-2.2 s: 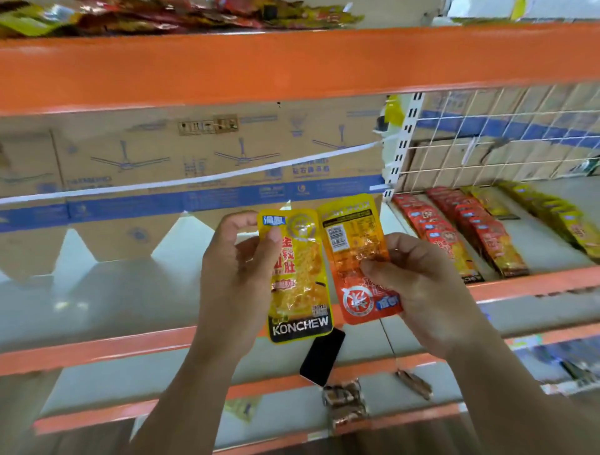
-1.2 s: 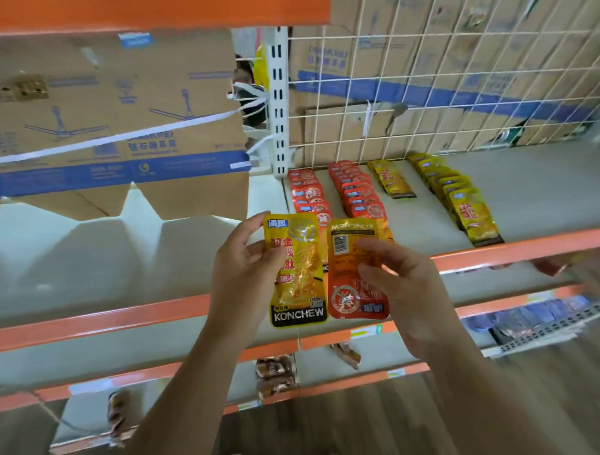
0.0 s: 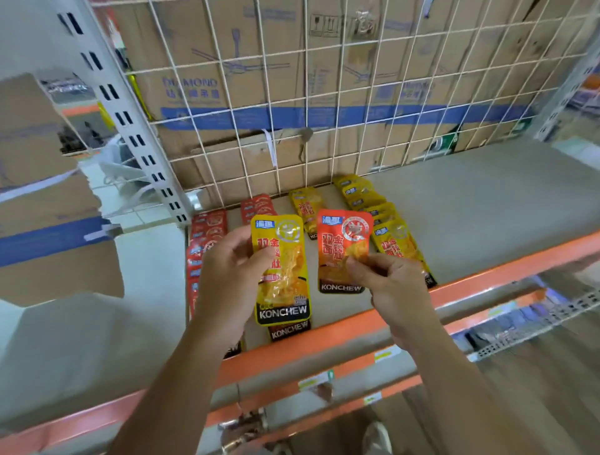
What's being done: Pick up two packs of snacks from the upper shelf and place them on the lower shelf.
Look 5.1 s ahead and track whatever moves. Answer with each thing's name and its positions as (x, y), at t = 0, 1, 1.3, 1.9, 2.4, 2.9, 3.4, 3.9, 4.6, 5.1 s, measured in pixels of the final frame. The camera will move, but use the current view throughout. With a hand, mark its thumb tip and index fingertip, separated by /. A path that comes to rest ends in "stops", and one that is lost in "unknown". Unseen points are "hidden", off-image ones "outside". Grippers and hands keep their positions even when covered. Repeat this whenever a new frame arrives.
yellow KONCHEW snack pack: (280, 269) (325, 248) (330, 240) (322, 223) (321, 224) (322, 218) (318, 213) (316, 212) (318, 212) (320, 208)
red KONCHEW snack pack: (342, 251) (364, 219) (368, 204) (362, 182) (361, 177) (387, 180) (389, 189) (390, 185) (394, 182) (395, 173)
left hand: (273, 249)/(279, 229) (315, 229)/(317, 217) (321, 220)/(322, 212) (311, 204)/(307, 198) (312, 207)/(299, 203) (331, 201)/(300, 195) (337, 206)/(297, 193) (330, 207)/(297, 195) (335, 206)/(298, 196) (335, 201)/(300, 190)
right hand: (346, 261)/(342, 261) (362, 217)/(363, 215) (367, 202)/(369, 195) (358, 179)/(359, 172) (359, 175)/(359, 166) (387, 175)/(385, 166) (394, 177)/(390, 173) (384, 188)/(397, 184) (387, 182)/(404, 178) (386, 179)/(392, 167)

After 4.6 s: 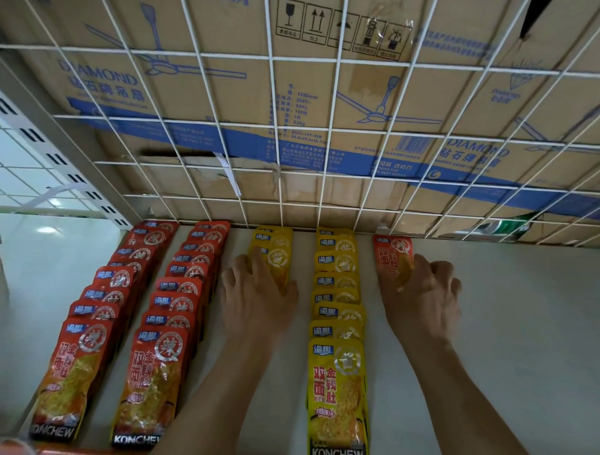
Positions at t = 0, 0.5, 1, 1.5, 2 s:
yellow KONCHEW snack pack: (276, 268) (275, 269) (250, 286) stops
red KONCHEW snack pack: (395, 265) (391, 263) (393, 281) (393, 281) hidden
left hand: (293, 275)/(253, 243) (289, 272)/(254, 239) (226, 304)/(212, 249) outside/(9, 326) unknown
right hand: (380, 266)/(413, 263) (371, 269)/(393, 251) (267, 300)/(289, 256) (55, 387)/(114, 297) unknown

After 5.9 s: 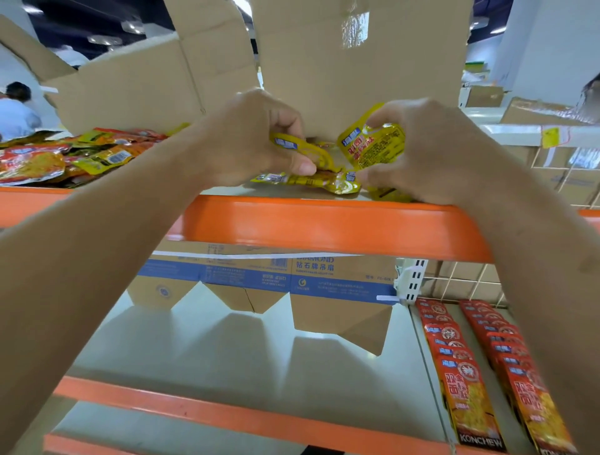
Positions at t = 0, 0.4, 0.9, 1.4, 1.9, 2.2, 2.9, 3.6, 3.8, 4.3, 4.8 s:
yellow KONCHEW snack pack: (305, 152) (300, 221) (295, 311) (288, 407) (405, 435) (522, 449) outside outside (586, 373) (565, 362) (562, 349)
yellow KONCHEW snack pack: (375, 148) (377, 85) (319, 234) (360, 410) outside outside outside outside outside (574, 369) (555, 352)
right hand: (354, 174)/(363, 123) (367, 95)/(365, 33) (295, 237)/(289, 170) (341, 415)/(346, 390) (467, 442)/(451, 420) (587, 443)/(563, 416) outside outside outside (586, 359)/(576, 337) (570, 347)/(562, 323)

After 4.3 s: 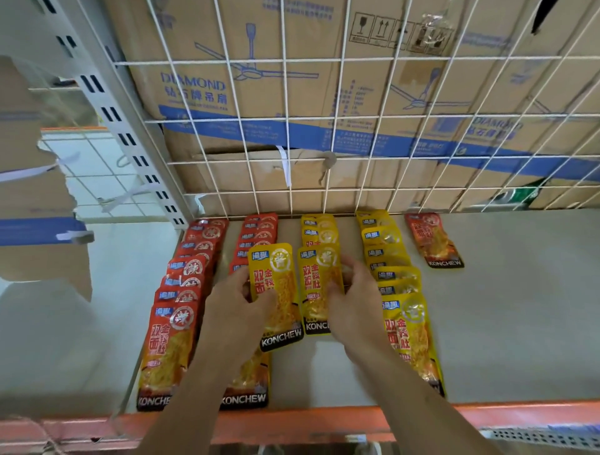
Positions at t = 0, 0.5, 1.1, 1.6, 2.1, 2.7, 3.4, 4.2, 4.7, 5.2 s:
yellow KONCHEW snack pack: (276, 296) (280, 279) (284, 271) (280, 271) (292, 273) (323, 271) (322, 274) stops
yellow KONCHEW snack pack: (321, 289) (319, 268) (322, 265) (322, 265) (326, 259) (319, 233) (319, 233) (319, 233) (319, 233) hidden
left hand: (276, 287)/(281, 277) (281, 271)/(288, 260) (285, 263)/(291, 248) (281, 265)/(288, 251) (292, 266)/(298, 252) (320, 261)/(312, 255) (320, 255)/(313, 259) (318, 261)/(318, 265) (307, 251)/(297, 239) (242, 294)/(234, 241)
right hand: (329, 278)/(330, 253) (329, 262)/(333, 234) (332, 271)/(333, 242) (330, 271)/(335, 244) (337, 266)/(336, 237) (331, 263)/(337, 250) (328, 269)/(330, 247) (327, 279)/(322, 268) (336, 276)/(333, 237) (289, 288)/(306, 247)

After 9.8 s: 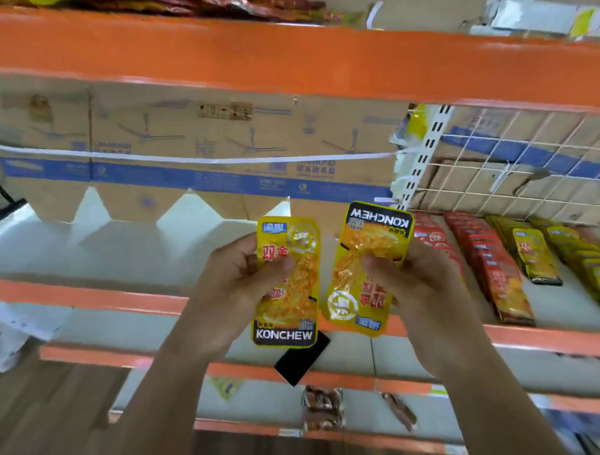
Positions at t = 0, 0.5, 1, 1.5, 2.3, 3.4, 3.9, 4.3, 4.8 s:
yellow KONCHEW snack pack: (287, 281) (371, 304) (497, 284) (545, 278) (553, 264) (553, 256) (562, 263) (573, 272) (564, 271)
yellow KONCHEW snack pack: (367, 268) (454, 298) (567, 277) outside (589, 257) (583, 246) outside stops
left hand: (298, 263)/(301, 255) (375, 283)/(385, 277) (488, 265)/(499, 263) (537, 262)/(535, 257) (536, 255)/(543, 249) (537, 244)/(543, 240) (547, 252)/(549, 247) (565, 265)/(564, 260) (560, 265)/(556, 264)
right hand: (361, 263)/(352, 252) (451, 285)/(455, 287) (539, 284)/(554, 255) (564, 288)/(563, 277) (553, 257)/(560, 249) (547, 260)/(548, 246) (564, 252)/(556, 246) (573, 264)/(565, 253) (563, 262)/(552, 258)

